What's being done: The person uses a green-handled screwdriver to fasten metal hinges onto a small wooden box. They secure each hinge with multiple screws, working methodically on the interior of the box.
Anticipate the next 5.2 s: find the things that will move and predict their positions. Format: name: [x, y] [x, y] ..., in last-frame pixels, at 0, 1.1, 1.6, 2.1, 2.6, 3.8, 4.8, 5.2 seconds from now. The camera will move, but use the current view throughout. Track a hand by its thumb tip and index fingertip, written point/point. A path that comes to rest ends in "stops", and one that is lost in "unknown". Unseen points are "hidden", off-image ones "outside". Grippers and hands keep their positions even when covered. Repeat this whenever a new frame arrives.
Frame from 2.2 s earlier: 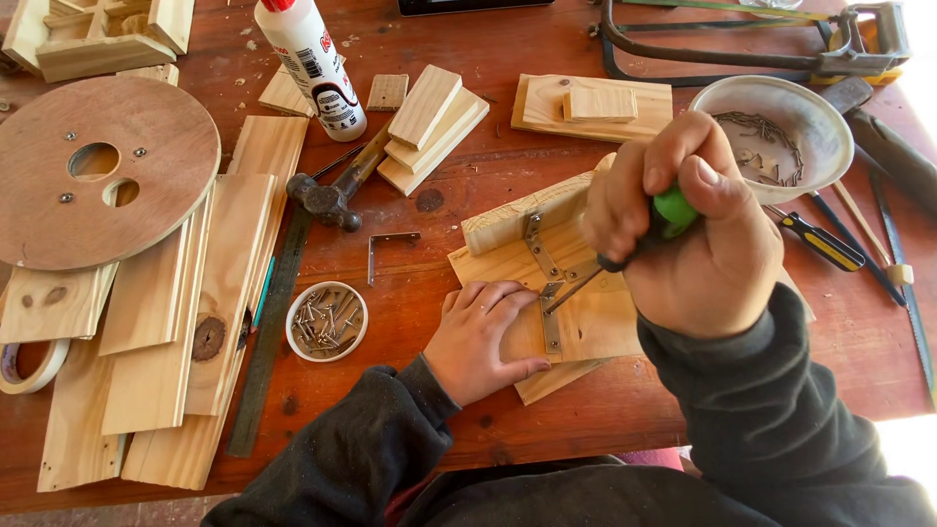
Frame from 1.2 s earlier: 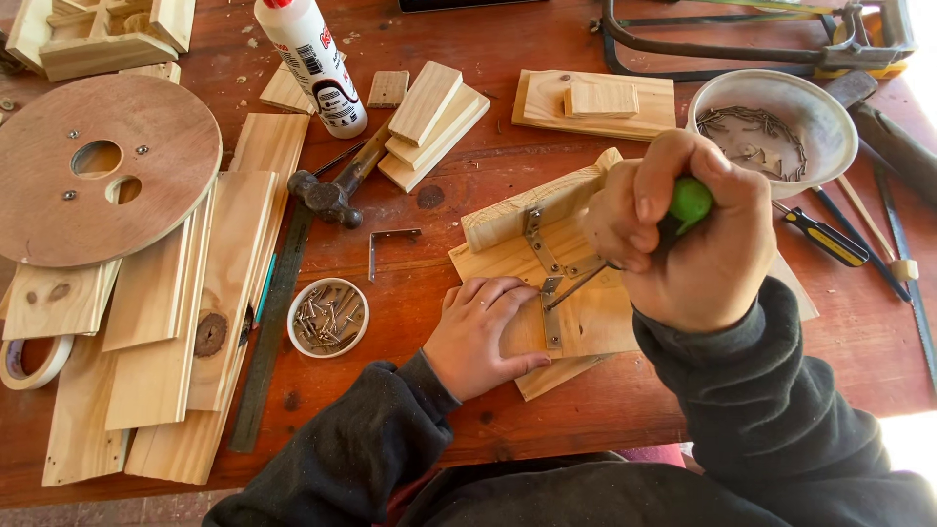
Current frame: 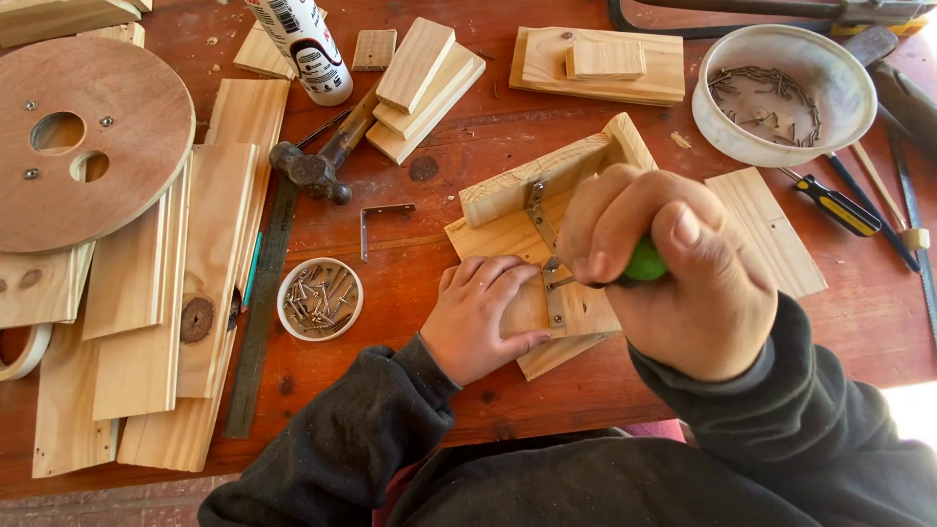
green and black screwdriver: [622, 266] [640, 207] [664, 215] [667, 213] [628, 196] [628, 206] [661, 199] [614, 225]
right hand: [666, 211]/[610, 272] [748, 127]/[673, 137] [769, 86]/[676, 158] [730, 118]/[673, 185] [732, 104]/[657, 131] [736, 128]/[649, 142] [790, 101]/[707, 111] [691, 178]/[660, 157]

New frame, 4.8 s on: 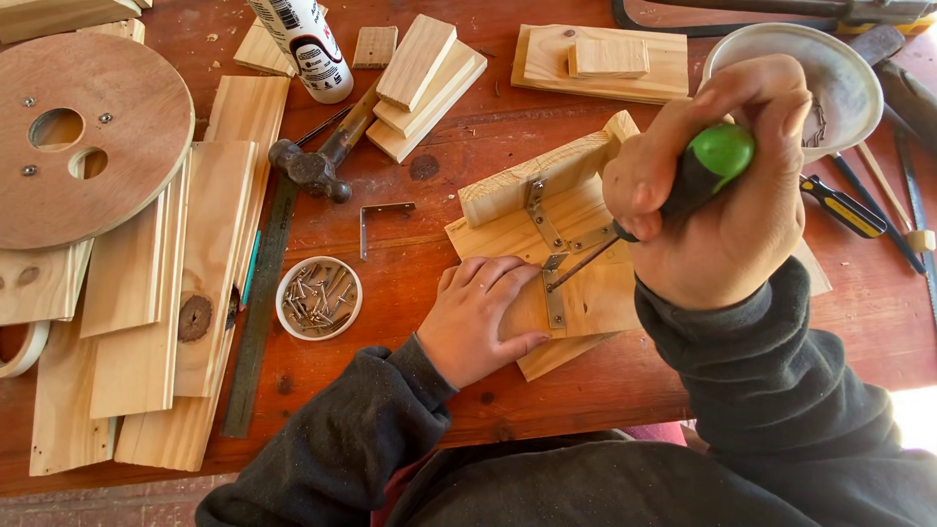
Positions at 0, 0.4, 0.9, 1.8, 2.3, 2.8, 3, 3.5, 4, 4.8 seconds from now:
green and black screwdriver: [666, 201] [618, 228] [704, 216] [684, 246] [657, 247] [668, 226] [652, 222] [657, 234] [657, 285] [630, 270]
small metal screw: [549, 287] [546, 285] [546, 284] [384, 273] hidden hidden hidden hidden hidden hidden
left hand: [549, 339]/[536, 268] [548, 339]/[538, 268] [542, 310]/[543, 273] [386, 276]/[382, 274] [390, 297]/[378, 284] [546, 315]/[549, 288] [544, 344]/[554, 306] stops
right hand: [801, 102]/[713, 111] [697, 180]/[666, 158] [847, 165]/[783, 127] [806, 198]/[743, 167] [752, 199]/[705, 182] [709, 161]/[683, 164] [689, 162]/[671, 164] [711, 175]/[689, 180] [729, 267]/[687, 299] [669, 232]/[645, 246]

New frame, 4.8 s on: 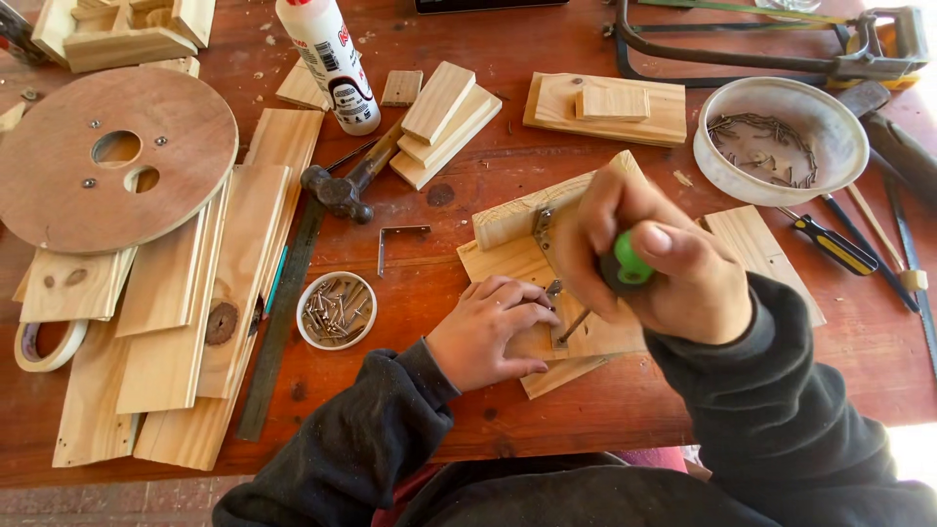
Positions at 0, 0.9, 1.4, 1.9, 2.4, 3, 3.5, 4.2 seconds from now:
green and black screwdriver: [612, 278] [599, 276] [608, 270] [628, 290] [604, 273] [597, 264] [601, 277] [616, 267]
right hand: [641, 246]/[626, 261] [652, 224]/[614, 234] [652, 234]/[627, 224] [664, 228]/[614, 288] [641, 213]/[613, 257] [640, 220]/[610, 218] [638, 267]/[607, 264] [652, 248]/[630, 224]

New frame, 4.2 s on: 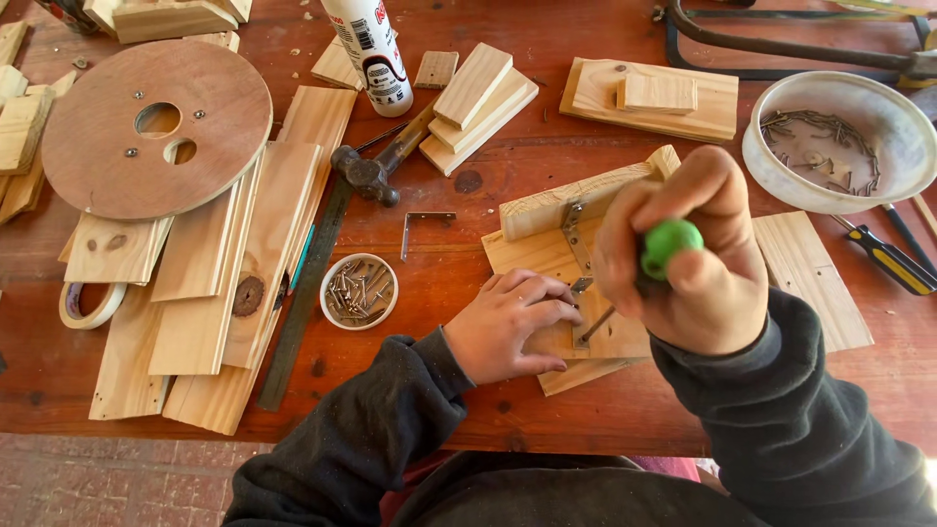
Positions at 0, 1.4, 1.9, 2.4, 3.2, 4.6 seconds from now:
green and black screwdriver: [649, 275] [698, 362] [686, 301] [646, 269] [689, 284] [667, 282]
right hand: [690, 259]/[667, 229] [758, 319]/[680, 382] [734, 240]/[680, 312] [719, 202]/[655, 226] [770, 190]/[683, 281] [751, 204]/[671, 240]

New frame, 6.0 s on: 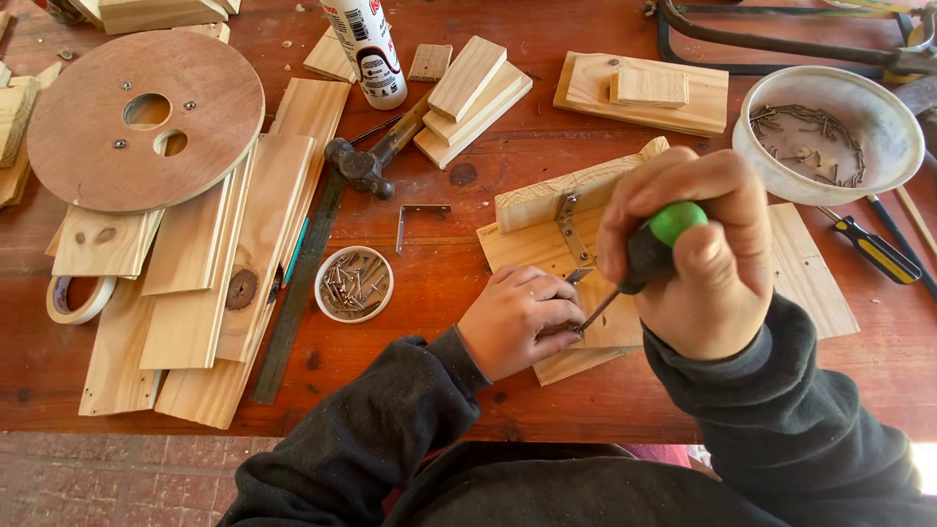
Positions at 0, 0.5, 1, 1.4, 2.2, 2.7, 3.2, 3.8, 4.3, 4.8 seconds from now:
green and black screwdriver: [644, 261] [642, 259] [677, 263] [721, 268] [718, 274] [771, 273] [797, 281] [782, 268] [754, 285] [601, 329]
metal L-bracket: [574, 290] [574, 290] [574, 290] [574, 290] [574, 290] [574, 290] [534, 291] [427, 224] [418, 212] [412, 215]
small metal screw: [578, 331] [575, 329] [578, 333] [575, 323] [399, 272] hidden hidden hidden hidden hidden
left hand: [579, 336]/[580, 324] [580, 335]/[580, 324] [581, 332]/[577, 321] [579, 328]/[573, 318] [401, 279]/[404, 270] [536, 299]/[528, 257] [531, 271]/[530, 268] [428, 226]/[416, 198] [412, 211]/[407, 199] [518, 347]/[514, 278]
right hand: [702, 231]/[650, 216] [706, 224]/[655, 207] [791, 198]/[688, 222] [867, 202]/[735, 224] [825, 209]/[734, 240] [882, 276]/[798, 240] [885, 269]/[845, 257] [862, 249]/[824, 242] [696, 308]/[701, 279] [591, 361]/[590, 287]

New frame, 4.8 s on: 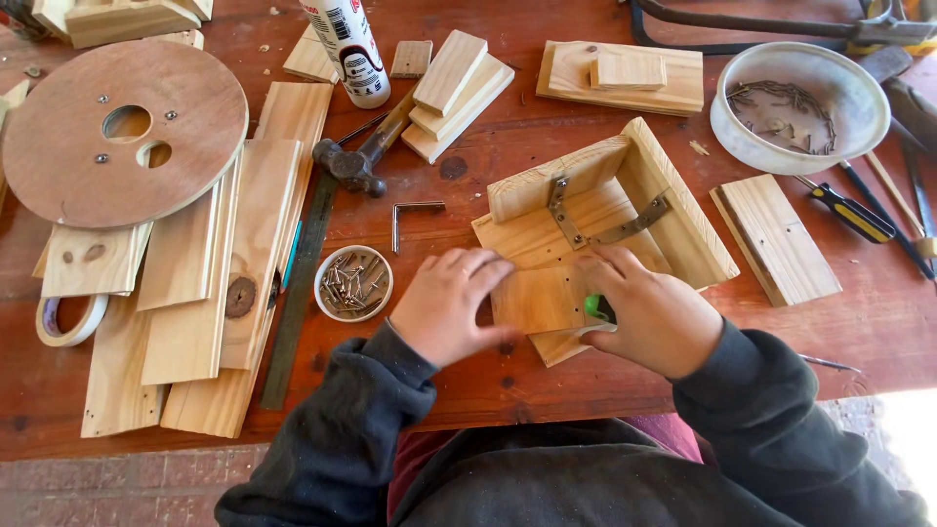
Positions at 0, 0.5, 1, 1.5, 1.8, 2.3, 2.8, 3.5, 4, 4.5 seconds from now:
green and black screwdriver: [597, 307] [611, 341] [834, 324] [825, 253] [711, 274] [696, 215] [661, 181] [616, 164] [578, 174] [586, 188]
partly assembled wooden box: [597, 225] [597, 225] [597, 225] [597, 225] [582, 239] [579, 256] [572, 265] [554, 236] stops
small wooden board with screw holes: [564, 297] [571, 333] [768, 269] [776, 226] [793, 240] stops
left hand: [519, 331]/[510, 265] [509, 367]/[533, 290] [628, 324]/[644, 280] [495, 215]/[480, 173] [507, 203]/[501, 175] [482, 270]/[466, 269] [526, 327]/[477, 289] [512, 259]/[506, 202] stops
right hand: [590, 339]/[583, 268] [596, 386]/[595, 301] [758, 337]/[825, 272] [764, 254]/[816, 210] [676, 274]/[696, 243] [661, 213]/[673, 186] [635, 189]/[645, 156] [647, 101]/[635, 119] [592, 138]/[574, 154] [597, 173]/[569, 228]

